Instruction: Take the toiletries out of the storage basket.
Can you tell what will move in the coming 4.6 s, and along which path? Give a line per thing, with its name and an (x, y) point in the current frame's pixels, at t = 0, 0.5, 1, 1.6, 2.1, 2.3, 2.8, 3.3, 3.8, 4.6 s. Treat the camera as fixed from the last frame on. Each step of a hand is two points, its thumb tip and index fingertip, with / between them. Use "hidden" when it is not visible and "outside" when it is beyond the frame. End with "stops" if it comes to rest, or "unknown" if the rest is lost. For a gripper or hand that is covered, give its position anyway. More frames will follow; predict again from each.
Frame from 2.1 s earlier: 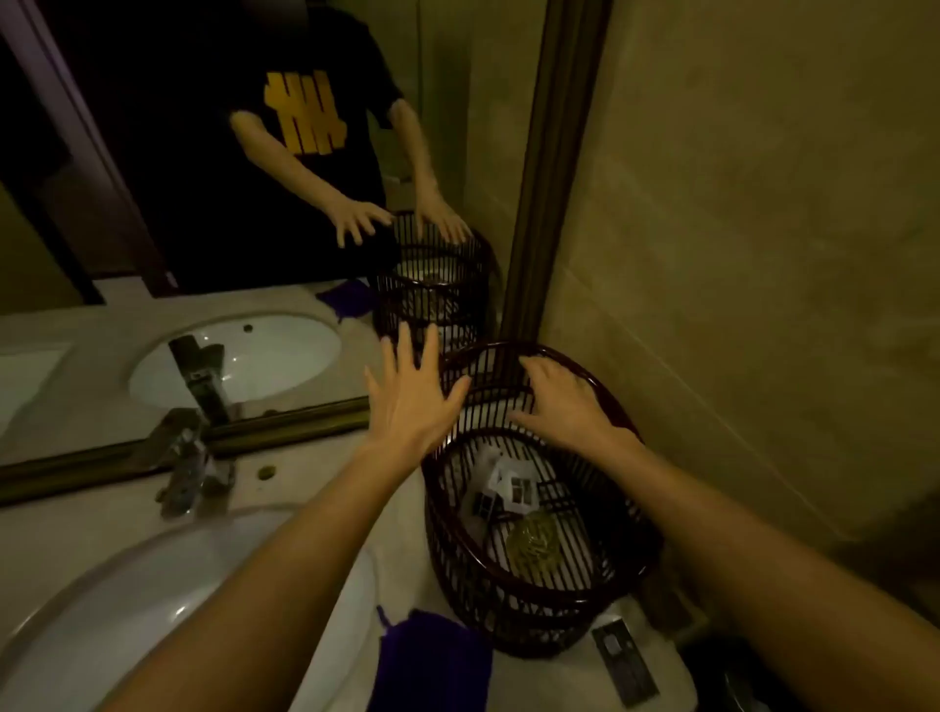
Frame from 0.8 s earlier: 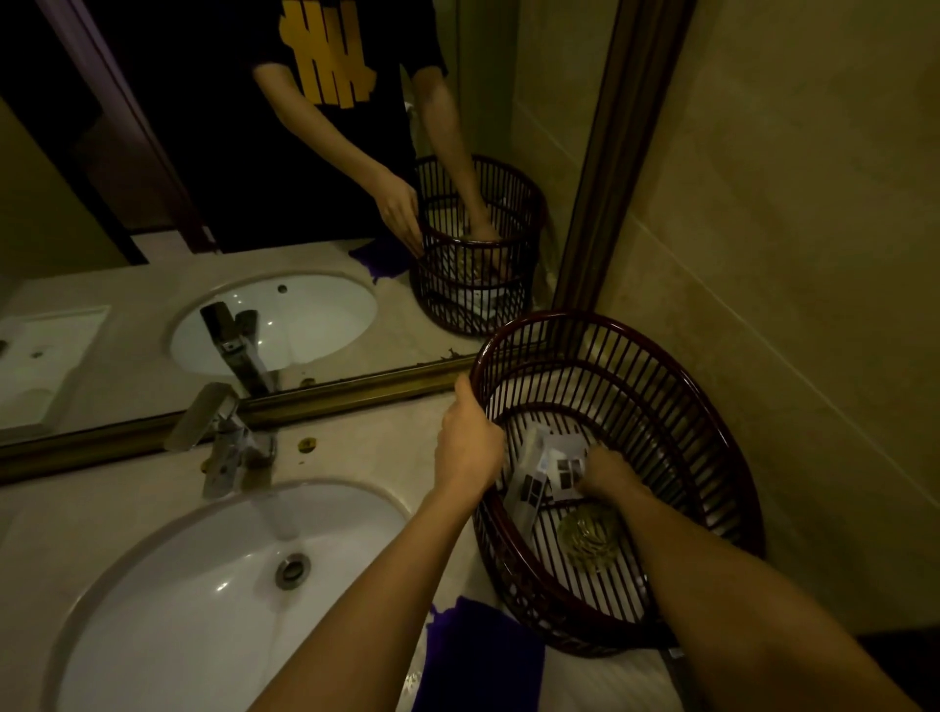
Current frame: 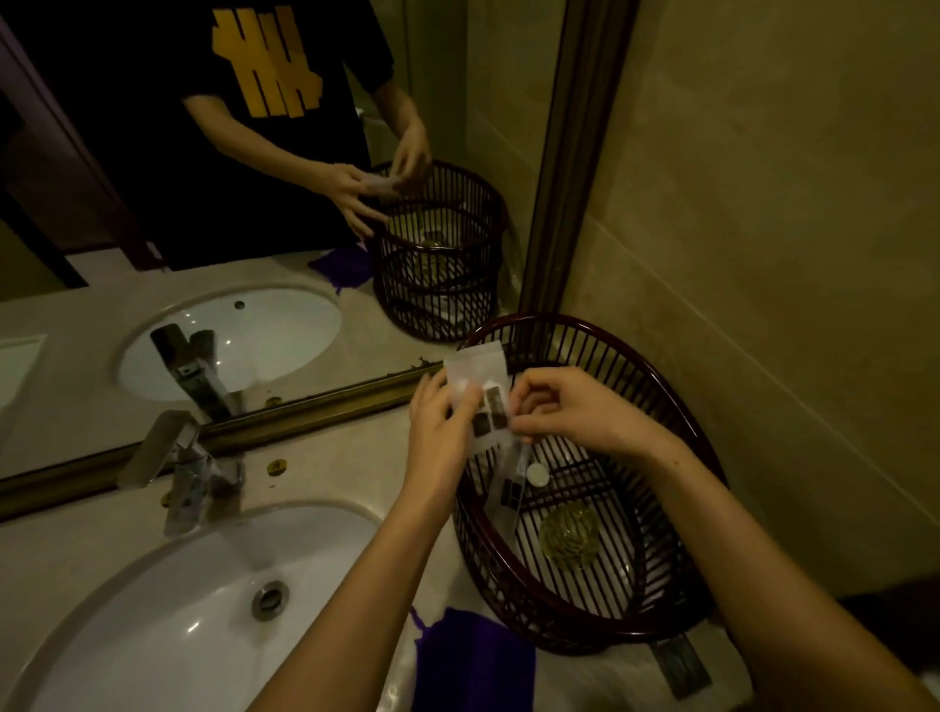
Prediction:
small square white sachet with black label: (482, 396) (385, 419) (387, 425) (494, 415) (451, 424) (436, 426) (431, 422) (477, 386) (483, 426) (433, 423)
wrapped toothbrush: (508, 489) (508, 489) (513, 474) (463, 415) (420, 432) (407, 436) (401, 429) (451, 409) (441, 420) (382, 410)
wrapped cream comb: hidden hidden hidden (510, 478) (510, 478) (506, 463) (517, 424) hidden (466, 426) (402, 402)
left hand: (479, 379)/(495, 387) (380, 411)/(393, 393) (381, 420)/(398, 407) (456, 369)/(495, 375) (437, 424)/(452, 395) (421, 428)/(436, 399) (416, 416)/(435, 399) (442, 366)/(490, 372) (476, 421)/(477, 386) (406, 409)/(428, 397)
right hand: (510, 425)/(511, 415) (529, 439)/(541, 447) (524, 431)/(534, 439) (454, 327)/(448, 328) (511, 397)/(519, 405) (513, 433)/(527, 435) (520, 422)/(529, 417) (518, 349)/(514, 362) (510, 328)/(513, 331) (555, 475)/(548, 461)

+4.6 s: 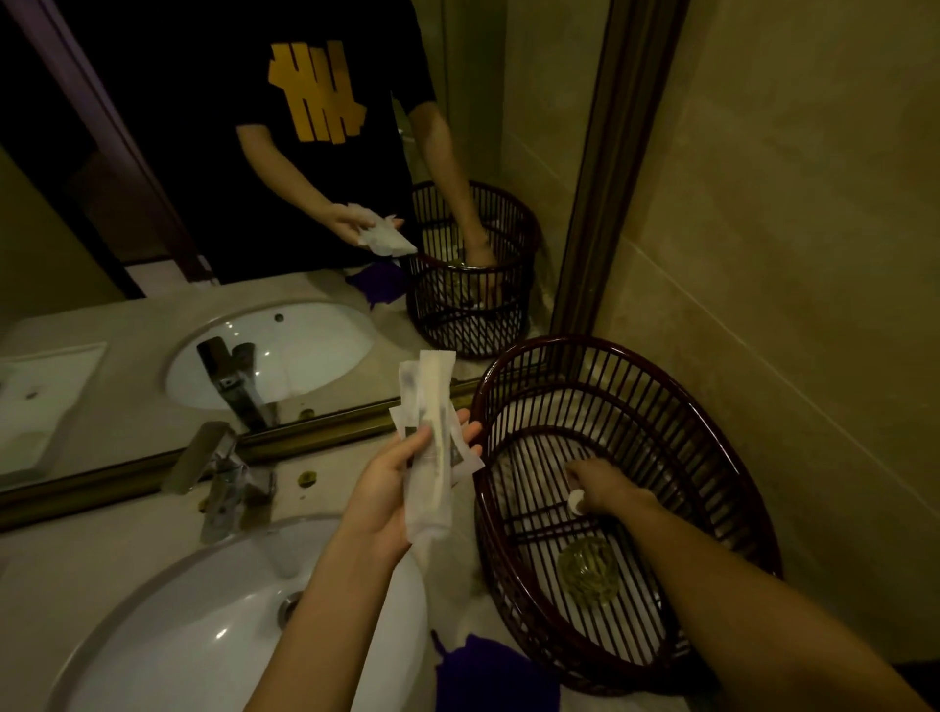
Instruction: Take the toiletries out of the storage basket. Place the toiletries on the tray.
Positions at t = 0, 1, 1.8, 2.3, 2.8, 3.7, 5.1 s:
small square white sachet with black label: (461, 448) (494, 448) (475, 446) hidden hidden hidden hidden
wrapped toothbrush: (411, 433) (434, 425) (411, 428) (362, 447) outside outside outside
wrapped cream comb: (432, 443) (476, 456) (461, 458) (406, 462) outside outside outside
small round white soap: (577, 501) (459, 448) (437, 452) (389, 461) outside outside outside
yellow glass cup: (589, 568) (589, 568) (590, 552) (549, 432) (135, 645) outside outside
left hand: (435, 432)/(456, 420) (471, 433)/(481, 408) (453, 440)/(461, 407) (402, 448)/(413, 413) outside/(17, 636) outside outside
right hand: (584, 502)/(577, 486) (561, 426)/(577, 422) (574, 555)/(551, 482) (555, 418)/(546, 384) (199, 572)/(155, 583) outside outside

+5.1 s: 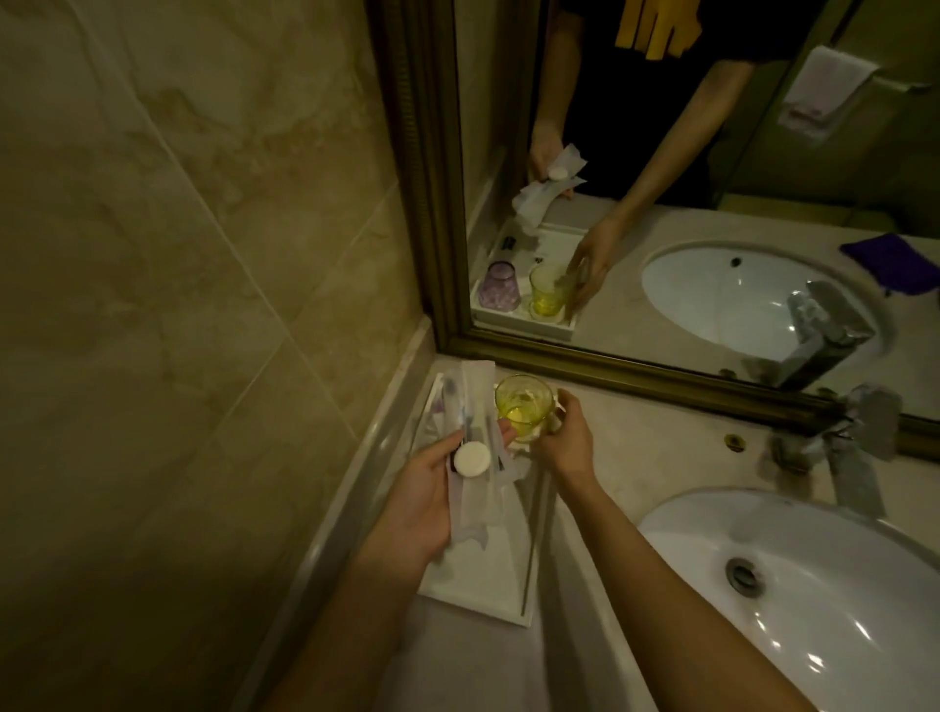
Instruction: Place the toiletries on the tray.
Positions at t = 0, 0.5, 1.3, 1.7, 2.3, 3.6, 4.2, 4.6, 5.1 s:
small square white sachet with black label: hidden hidden hidden hidden (423, 484) (410, 486) (495, 479) (527, 484) (531, 494)
wrapped toothbrush: (457, 448) (464, 490) (427, 494) (436, 504) (388, 503) (431, 533) (465, 534) stops
wrapped cream comb: (480, 443) (496, 469) (462, 477) (472, 481) (492, 522) (485, 551) stops
small round white soap: (472, 460) (500, 480) hidden hidden hidden hidden (512, 585) stops
left hand: (470, 434)/(501, 430) (491, 457)/(514, 455) (455, 455)/(474, 446) (467, 467)/(486, 454) (411, 465)/(433, 450) (397, 471)/(414, 454) (488, 482)/(498, 463) (523, 478)/(516, 465) (522, 518)/(522, 470)
right hand: (524, 434)/(555, 397) (486, 492)/(496, 465) (503, 575)/(501, 564) (493, 504)/(503, 542) (494, 547)/(504, 581) (443, 546)/(449, 575) (642, 557)/(623, 563) (651, 593)/(631, 598) (600, 549)/(587, 560)

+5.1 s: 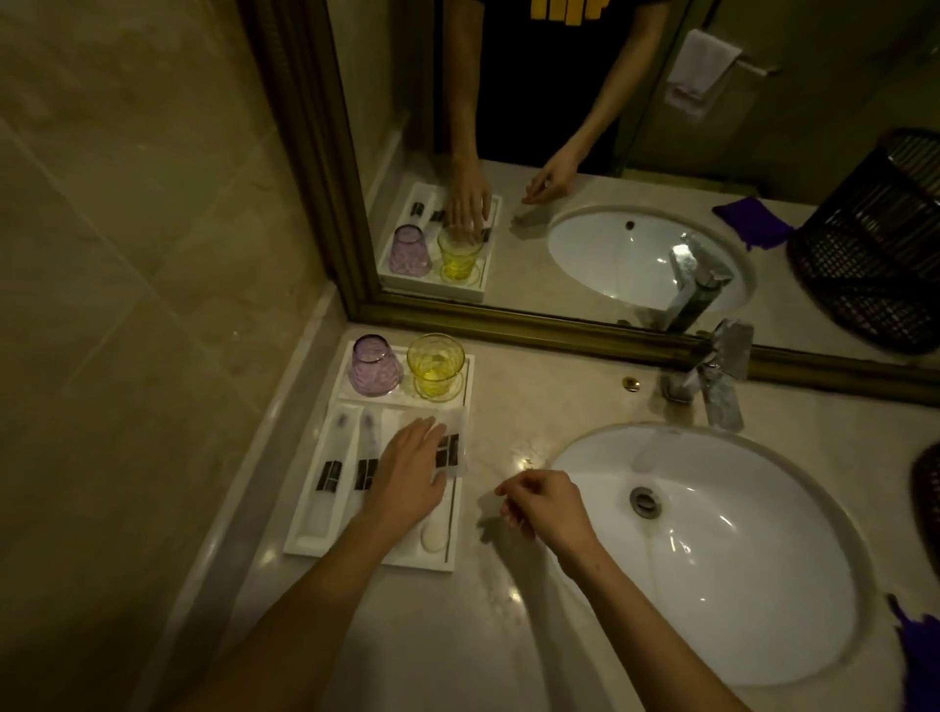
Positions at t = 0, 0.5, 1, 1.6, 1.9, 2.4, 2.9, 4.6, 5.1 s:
wrapped toothbrush: (366, 470) (366, 470) (335, 470) (352, 476) stops
wrapped cream comb: (387, 491) (387, 491) (387, 491) (379, 485) (379, 482) (365, 479) (386, 484) (396, 484) (395, 481)
left hand: (440, 472)/(439, 427) (378, 511)/(370, 475) (361, 503)/(360, 467) (407, 521)/(398, 486) (388, 516)/(393, 506) (374, 480)/(390, 488) (380, 509)/(373, 501) (367, 569)/(360, 538) (380, 551)/(372, 511)
right hand: (512, 488)/(500, 500) (429, 468)/(424, 456) (416, 485)/(413, 477) (426, 483)/(416, 475) (442, 476)/(429, 463) (462, 447)/(452, 438) (424, 481)/(404, 463) (408, 475)/(384, 441) (408, 515)/(414, 460)

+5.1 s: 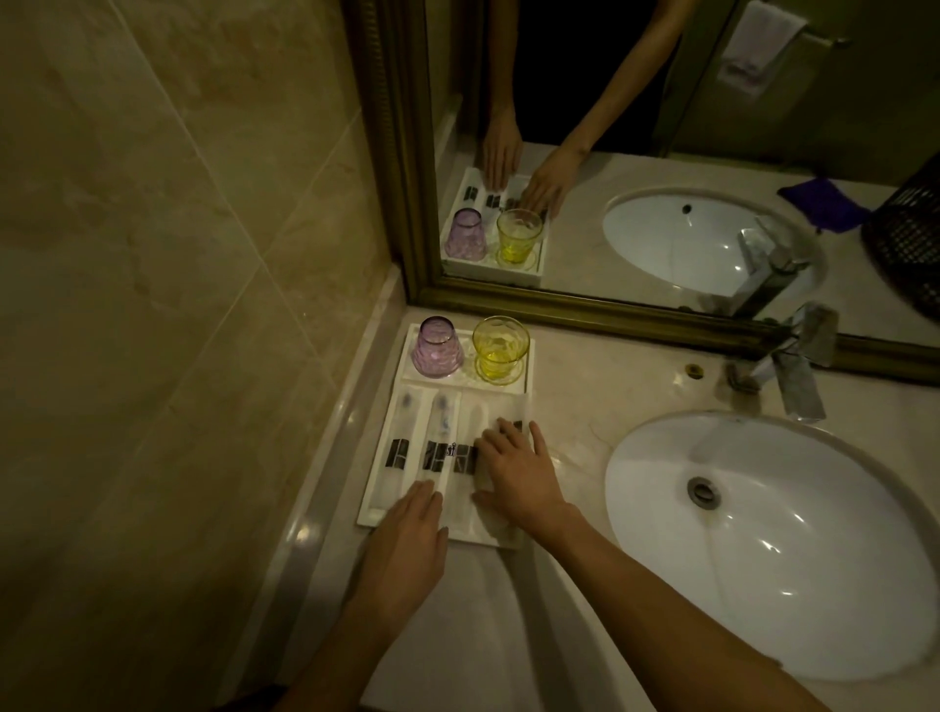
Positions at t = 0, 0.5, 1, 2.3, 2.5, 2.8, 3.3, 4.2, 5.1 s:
left hand: (451, 526)/(441, 488) (464, 529)/(470, 486) (466, 534)/(466, 491) (428, 520)/(429, 476) (425, 525)/(422, 483) (429, 519)/(425, 482) (410, 514)/(419, 472) (497, 551)/(506, 541) (434, 437)/(433, 424)
right hand: (475, 493)/(479, 440) (523, 444)/(521, 420) (505, 446)/(506, 430) (461, 474)/(463, 425) (460, 482)/(463, 434) (460, 483)/(463, 433) (510, 440)/(513, 419) (515, 438)/(515, 416) (493, 376)/(518, 322)

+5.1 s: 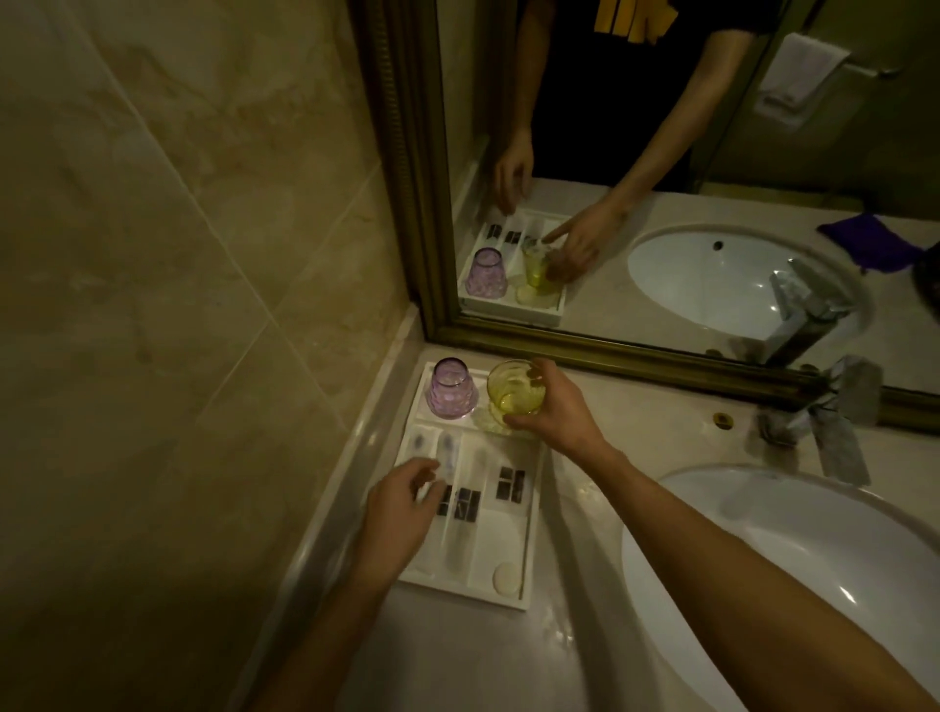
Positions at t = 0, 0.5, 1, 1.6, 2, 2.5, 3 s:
yellow glass cup: (517, 393) (520, 412) (515, 397) stops
left hand: (441, 485)/(440, 470) (494, 411)/(503, 417) (493, 435)/(482, 407) (461, 512)/(458, 466) (456, 513)/(456, 466) (436, 512)/(431, 458) (433, 526)/(439, 469)
right hand: (505, 422)/(532, 366) (546, 415)/(550, 371) (529, 362)/(524, 376) (514, 410)/(510, 362) (515, 412)/(507, 366) (473, 483)/(482, 425) (467, 549)/(477, 476)

